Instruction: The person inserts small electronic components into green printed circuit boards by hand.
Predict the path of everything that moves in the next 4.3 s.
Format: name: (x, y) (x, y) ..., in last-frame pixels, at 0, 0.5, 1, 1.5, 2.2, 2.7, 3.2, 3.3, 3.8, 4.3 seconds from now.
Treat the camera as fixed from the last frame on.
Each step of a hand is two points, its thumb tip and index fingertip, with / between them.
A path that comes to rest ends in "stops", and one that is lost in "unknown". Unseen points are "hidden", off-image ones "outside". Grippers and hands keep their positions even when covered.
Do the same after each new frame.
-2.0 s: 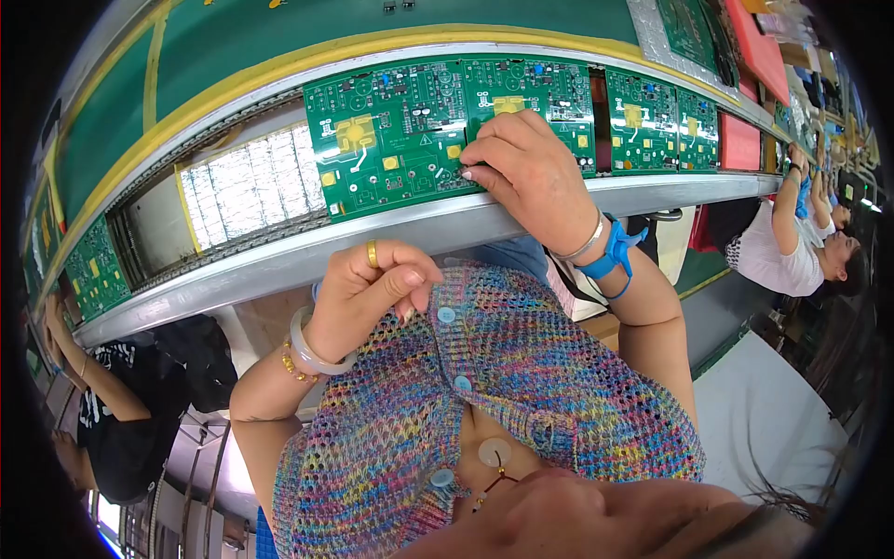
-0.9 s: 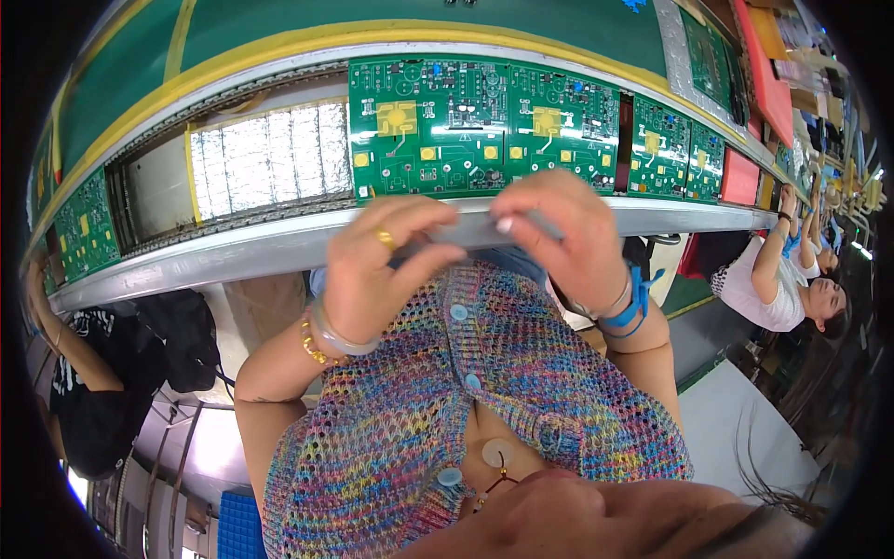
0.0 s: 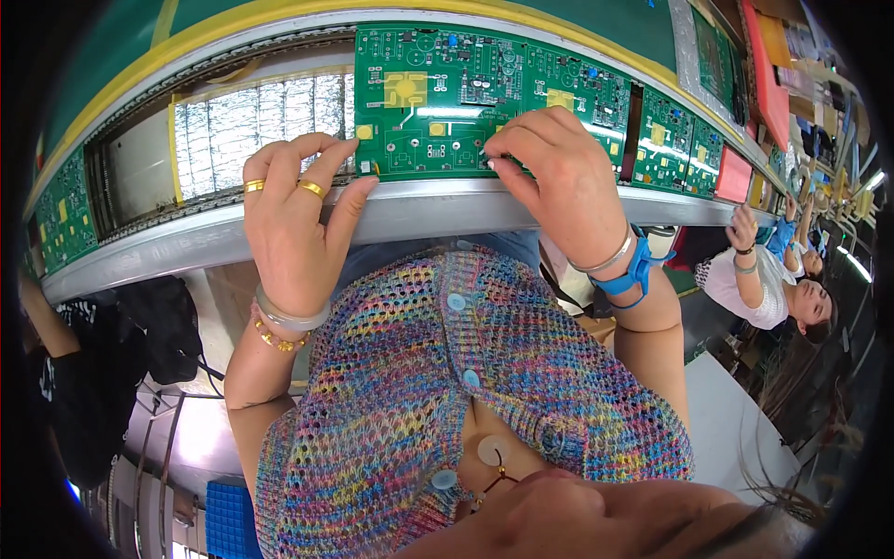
green circuit board panel: (520, 106) (538, 108) (624, 120) (715, 164) (754, 166) stops
green circuit board panel: (63, 214) (63, 214) (85, 193) (185, 132) (459, 90) stops
small black chip: outside outside outside outside outside outside (280, 72) (272, 76) (329, 68) (388, 48)
small black chip: outside outside outside outside outside (531, 61) (529, 63) (527, 64) hidden hidden
left hand: (368, 182)/(352, 145) (217, 142)/(150, 111) (71, 203)/(64, 208) (156, 196)/(125, 176) outside outside (263, 93)/(262, 81) (256, 95)/(257, 85) (306, 91)/(308, 72) (365, 66)/(366, 53)
right hand: (507, 164)/(500, 152) (367, 254)/(333, 186) (449, 197)/(445, 145) (609, 164)/(618, 145) outside (524, 75)/(530, 65) (520, 79)/(525, 66) (521, 81)/(524, 67) outside outside

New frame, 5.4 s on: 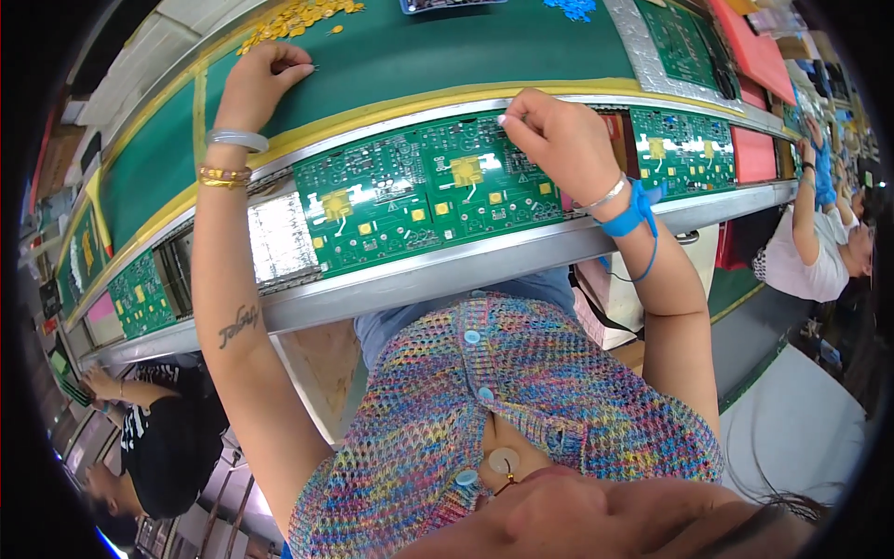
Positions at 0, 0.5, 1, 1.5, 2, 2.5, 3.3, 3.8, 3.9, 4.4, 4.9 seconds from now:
yellow disc component: (310, 66) (347, 104) (383, 199) hidden hidden hidden hidden hidden hidden hidden hidden
blue disc component: hidden hidden hidden hidden hidden hidden hidden (448, 136) (411, 155) (380, 145) (383, 142)
left hand: (306, 69)/(301, 61) (338, 113)/(344, 98) (376, 209)/(368, 204) (435, 244)/(426, 241) (429, 242)/(419, 247) (426, 242)/(416, 248) (426, 228)/(403, 230) (339, 35)/(337, 26) (349, 32)/(347, 23) (301, 175)/(300, 164) (318, 259)/(314, 250)
right hand: (510, 119)/(519, 120) (506, 120)/(517, 124) (573, 41)/(578, 34) (565, 14)/(575, 18) (540, 17)/(550, 18) (527, 20)/(534, 16) (526, 20)/(527, 22) (456, 136)/(466, 137) (418, 154)/(429, 153) (386, 144)/(398, 145) (390, 143)/(403, 142)

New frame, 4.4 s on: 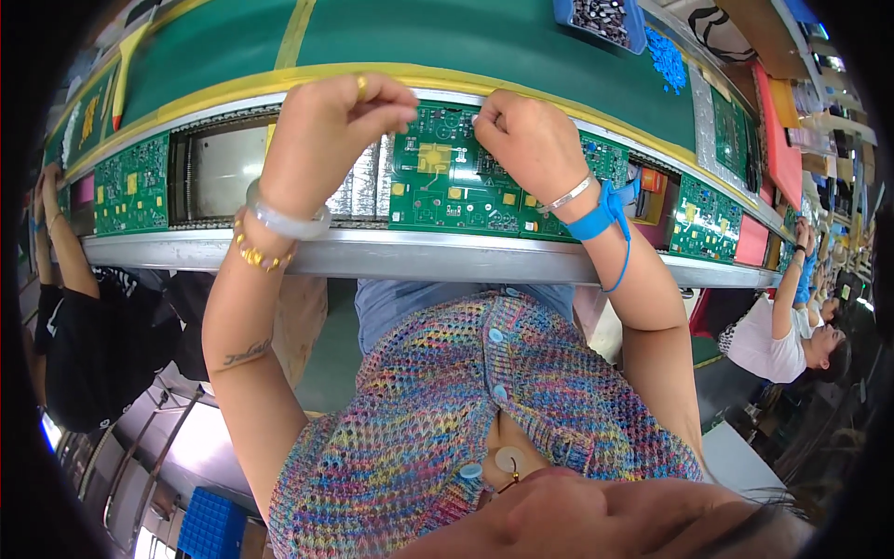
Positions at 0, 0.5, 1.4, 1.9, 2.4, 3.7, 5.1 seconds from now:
small black cylindrical capacitor: hidden hidden hidden hidden hidden (509, 147) (481, 217)
left hand: (407, 114)/(407, 103) (384, 208)/(380, 198) (386, 230)/(377, 233) (390, 228)/(375, 226) (560, 12)/outside (506, 135)/(518, 146) (470, 222)/(477, 212)
right hand: (483, 123)/(490, 128) (486, 123)/(494, 127) (517, 151)/(523, 152) (581, 124)/(583, 127) (591, 11)/(590, 17) (605, 235)/(609, 226) outside

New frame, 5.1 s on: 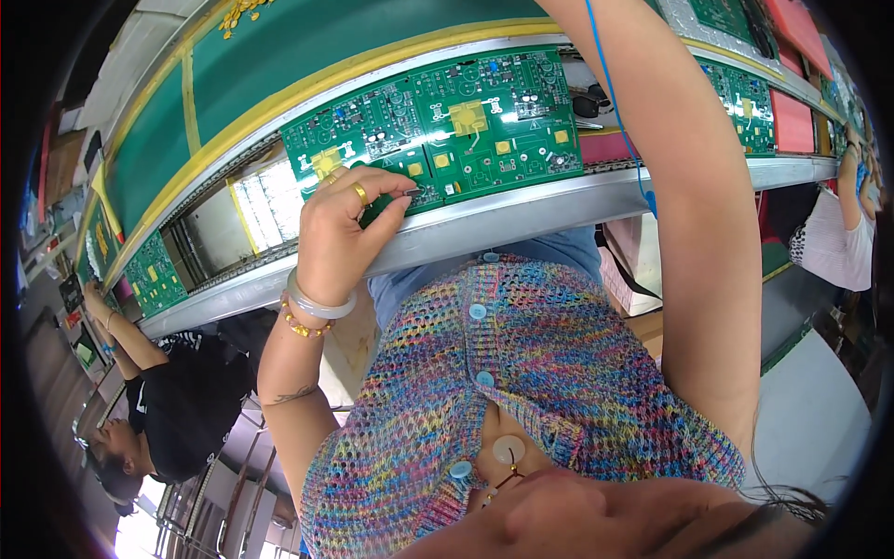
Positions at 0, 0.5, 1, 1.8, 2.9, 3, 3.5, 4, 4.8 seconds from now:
green circuit board panel: (425, 137) (425, 137) (425, 137) (425, 137) (425, 137) (425, 137) (425, 137) (425, 137) (556, 103)
small black cylindrical capacitor: hidden hidden (370, 194) (374, 203) (397, 195) (401, 195) hidden hidden hidden
small black cylindrical capacitor: hidden hidden (581, 136) (577, 160) (565, 161) (565, 160) (565, 160) hidden hidden
left hand: (402, 202)/(406, 190) (405, 200)/(412, 186) (362, 196)/(360, 179) (381, 210)/(393, 195) (388, 210)/(389, 190) (393, 207)/(394, 189) (399, 205)/(403, 190) (292, 180)/(277, 195) (325, 170)/(306, 162)
right hand: outside outside (592, 143)/(584, 124) (587, 164)/(580, 153) (584, 177)/(570, 161) (565, 217)/(554, 201) (531, 250)/(522, 237) (470, 297)/(452, 276) (449, 225)/(426, 182)

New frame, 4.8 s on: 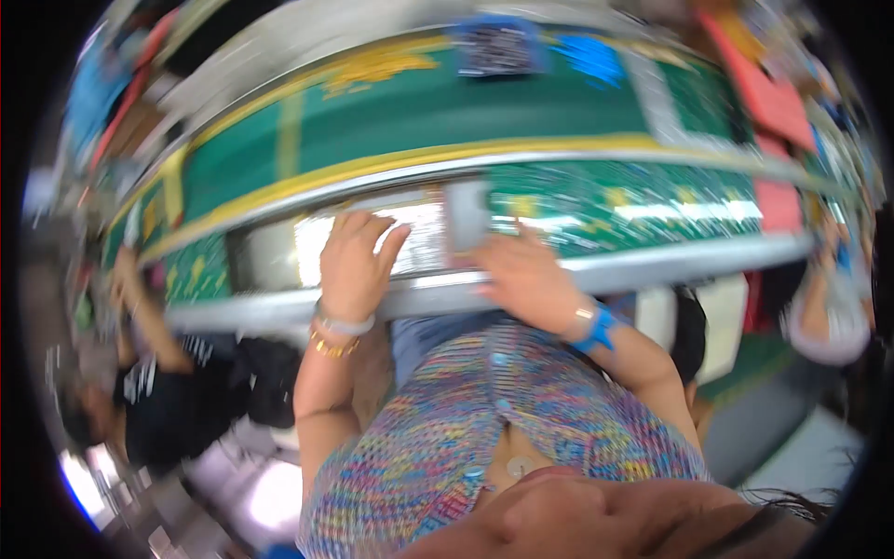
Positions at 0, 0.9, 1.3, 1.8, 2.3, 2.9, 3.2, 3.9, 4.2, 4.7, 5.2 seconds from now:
green circuit board panel: (576, 207) (709, 211) stops
green circuit board panel: (196, 270) (257, 251) (418, 221) (469, 218) stops
long clear plastic component tube: hidden hidden hidden hidden (526, 126) (631, 246) (632, 236) (626, 145) (596, 127) (659, 130) (735, 164)
small blue tube stopper: hidden hidden hidden hidden hidden hidden (427, 208) (346, 179) (348, 180) (345, 179) (340, 183)
left hand: (402, 231)/(385, 223) (250, 261)/(227, 270) (412, 278)/(373, 239) (448, 262)/(424, 220) (349, 40)/(360, 3) (434, 180)/(446, 163) (425, 209)/(426, 206) (332, 177)/(353, 179) (338, 179)/(354, 184) (335, 177)/(353, 183) (333, 181)/(349, 190)
right hand: (485, 296)/(474, 259) (594, 203)/(591, 175) unknown

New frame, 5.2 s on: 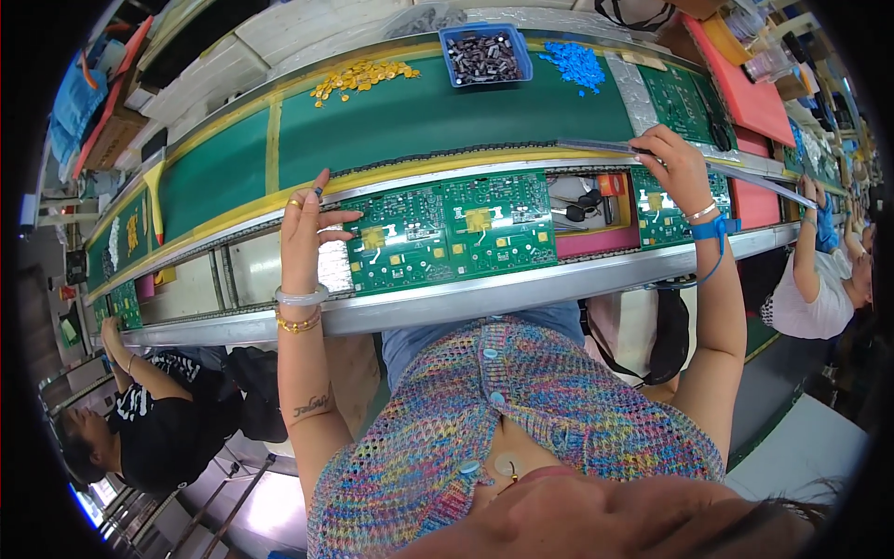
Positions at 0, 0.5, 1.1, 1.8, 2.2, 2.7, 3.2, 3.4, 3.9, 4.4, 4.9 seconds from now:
long clear plastic component tube: (712, 162) (653, 158) (562, 103) (729, 129) (726, 160) (682, 193) (617, 249) (608, 261) (625, 273) (502, 132) hidden
small blue tube stopper: (317, 191) (317, 174) (329, 177) (342, 182) (379, 192) (433, 210) (449, 217) (438, 222) hidden hidden hidden
left hand: (309, 190)/(325, 198) (305, 174)/(320, 176) (316, 153)/(324, 159) (344, 187)/(338, 177) (391, 197)/(389, 183) (424, 219)/(425, 201) (445, 225)/(444, 209) (437, 229)/(436, 213) (386, 224)/(385, 198) (158, 269)/(141, 218) (286, 245)/(275, 203)
right hand: (639, 158)/(636, 145) (600, 158)/(594, 141) (434, 140)/(433, 131) (644, 130)/(640, 116) (651, 147)/(649, 132) (649, 195)/(649, 175) (578, 253)/(578, 231) (565, 264)/(566, 240) (527, 259)/(527, 236) (707, 258)/(725, 248) unknown

